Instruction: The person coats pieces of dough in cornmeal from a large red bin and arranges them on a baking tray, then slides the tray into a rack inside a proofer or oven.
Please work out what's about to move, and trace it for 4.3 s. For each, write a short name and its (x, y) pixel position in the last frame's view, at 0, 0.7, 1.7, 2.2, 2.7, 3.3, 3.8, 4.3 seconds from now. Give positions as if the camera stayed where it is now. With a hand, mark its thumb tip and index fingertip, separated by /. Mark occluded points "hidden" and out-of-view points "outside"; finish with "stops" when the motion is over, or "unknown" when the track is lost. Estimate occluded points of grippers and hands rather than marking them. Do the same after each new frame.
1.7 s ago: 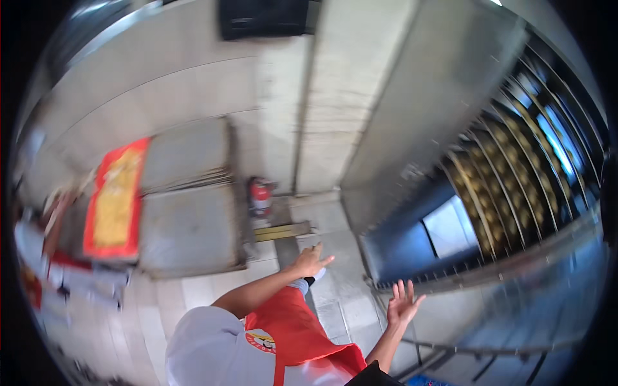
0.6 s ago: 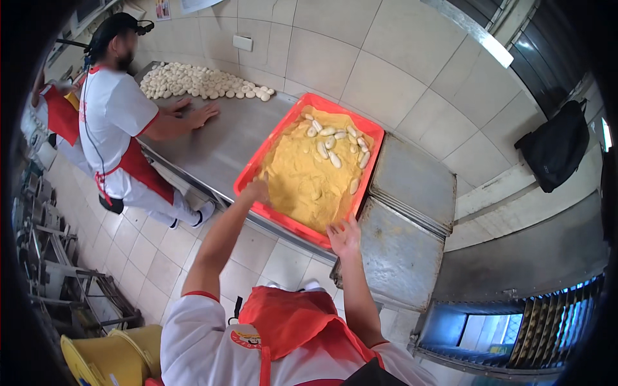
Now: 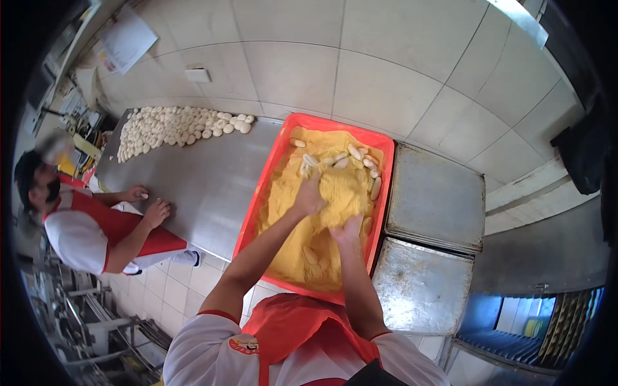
oval dough piece: hidden hidden hidden hidden hidden (403, 315) (440, 315) (447, 320)
oval dough piece: hidden hidden hidden hidden hidden (417, 315) (450, 316) (455, 312)
left hand: (328, 201)/(319, 171) (335, 226)/(329, 192) (283, 255)/(286, 225) (302, 197)/(300, 180) (272, 202)/(277, 194) (390, 308)/(391, 299) (425, 307)/(425, 298) (391, 305)/(396, 292)
right hand: (356, 205)/(342, 193) (345, 194)/(349, 191) (313, 241)/(315, 221) (327, 180)/(337, 169) (339, 248)/(344, 237) (403, 313)/(405, 311) (437, 316)/(441, 312) (449, 312)/(451, 310)

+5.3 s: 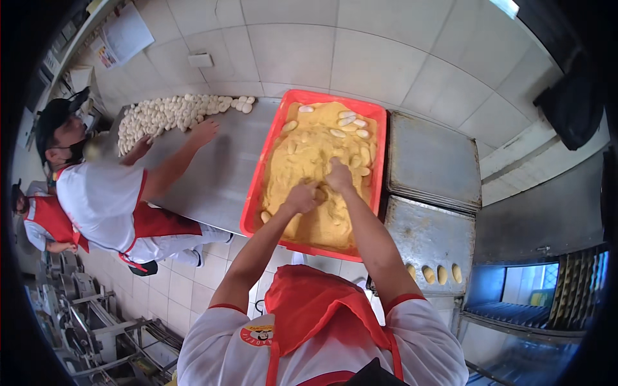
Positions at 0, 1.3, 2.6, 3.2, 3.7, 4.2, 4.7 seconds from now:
oval dough piece: hidden (407, 212) (458, 243) stops
left hand: (316, 197)/(314, 185) (384, 213)/(383, 211) (416, 242)/(420, 240) (407, 244)/(413, 238) (293, 204)/(296, 190) (290, 153)/(285, 151) (288, 160)/(292, 152)
right hand: (328, 174)/(330, 162) (392, 219)/(393, 207) (450, 246)/(452, 243) (429, 245)/(429, 244) (340, 223)/(339, 219) (363, 151)/(367, 151) (357, 163)/(364, 164)

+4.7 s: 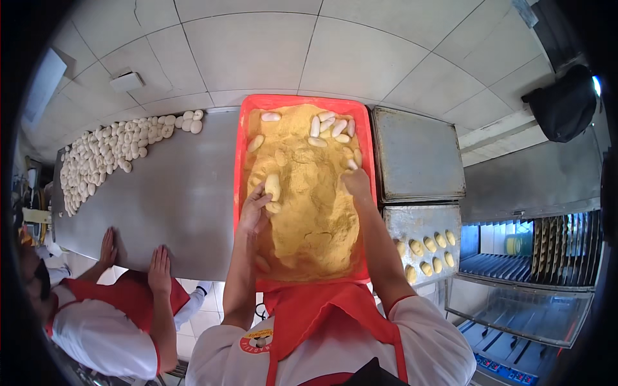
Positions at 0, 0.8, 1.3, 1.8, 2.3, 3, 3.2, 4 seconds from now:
metal baking tray: (421, 245) (421, 245) (421, 245) (421, 245) (421, 245) (421, 245) (420, 241) (442, 258)
oval dough piece: hidden hidden hidden (413, 221) (413, 221) (365, 211) (371, 205) (371, 205)
oval dough piece: hidden (380, 220) (404, 219) (429, 223) stops
oval dough piece: hidden hidden (434, 224) (452, 217) (449, 222) stops
oval dough piece: hidden (370, 192) (383, 198) (401, 197) (397, 197) (399, 193) (417, 196) (417, 196)
left hand: (272, 194)/(273, 180) (383, 217)/(379, 211) (399, 217)/(399, 209) (436, 208)/(433, 200) (425, 216)/(430, 214) (383, 221)/(381, 210) (382, 256)/(368, 241) (404, 258)/(392, 254)
right hand: (343, 174)/(348, 170) (399, 213)/(402, 207) (421, 216)/(422, 211) (443, 211)/(445, 209) (440, 213)/(442, 208) (447, 217)/(449, 212) (451, 246)/(451, 244) (464, 271)/(460, 270)

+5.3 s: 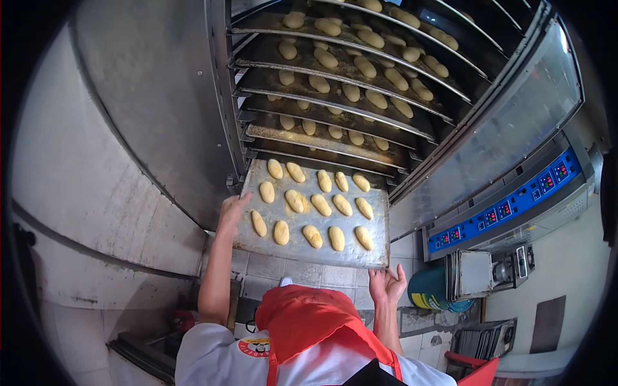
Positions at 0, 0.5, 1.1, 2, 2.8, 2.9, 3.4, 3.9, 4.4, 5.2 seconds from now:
metal baking tray: (315, 209) (313, 173) hidden hidden hidden hidden hidden hidden hidden hidden
left hand: (247, 194)/(248, 199) (214, 217)/(213, 215) (218, 355)/(207, 342) outside unknown
right hand: (400, 265)/(385, 251) (360, 203)/(357, 200) (274, 239)/(277, 245) outside outside outside outside unknown

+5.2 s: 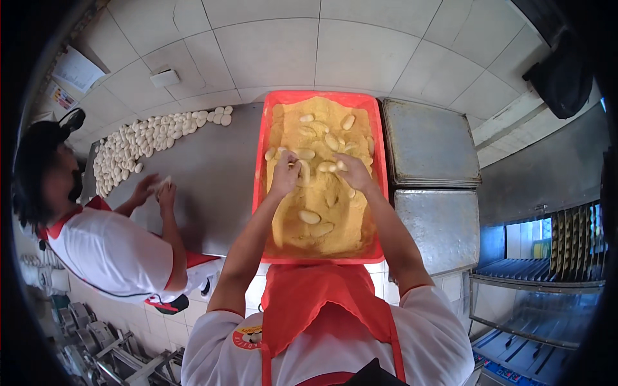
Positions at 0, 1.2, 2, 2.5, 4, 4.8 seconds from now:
oval dough piece: hidden (434, 255) (452, 253) stops
oval dough piece: hidden (440, 250) (461, 246) (469, 251) stops
left hand: (304, 166)/(302, 164) (418, 260)/(422, 254) (444, 254)/(448, 253) (390, 232)/(394, 222) (289, 184)/(292, 174) (417, 232)/(422, 222)
right hand: (337, 174)/(338, 162) (436, 254)/(437, 251) (459, 251)/(462, 245) (461, 255)/(466, 247) (316, 175)/(319, 172) (430, 229)/(432, 224)

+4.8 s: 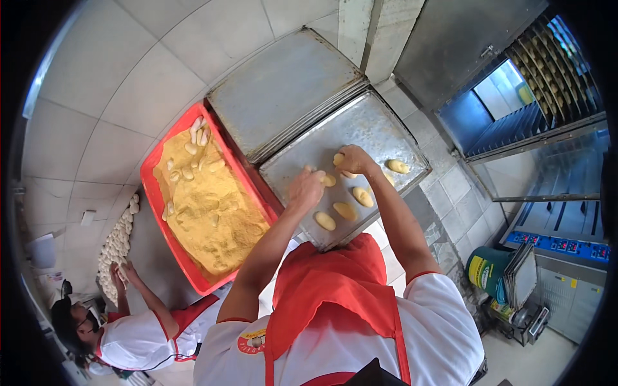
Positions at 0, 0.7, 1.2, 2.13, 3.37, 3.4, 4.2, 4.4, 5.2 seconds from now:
oval dough piece: (348, 171) (362, 152) stops
oval dough piece: (340, 159) (374, 139) stops
oval dough piece: hidden hidden hidden hidden (323, 145) (324, 144) (355, 120) stops
left hand: (318, 185)/(319, 171) (350, 162)/(349, 145) (245, 195)/(228, 184) (181, 166)/(175, 157) (297, 164)/(291, 156) (299, 165)/(294, 154) (339, 132)/(345, 125) (335, 132)/(340, 123) (316, 180)/(301, 175)
right hand: (338, 168)/(341, 159) (380, 138)/(377, 134) (366, 134)/(366, 124) (215, 152)/(215, 147) (321, 144)/(321, 143) (323, 143)/(323, 141) (354, 118)/(351, 113) (355, 118)/(351, 111) (408, 156)/(409, 151)

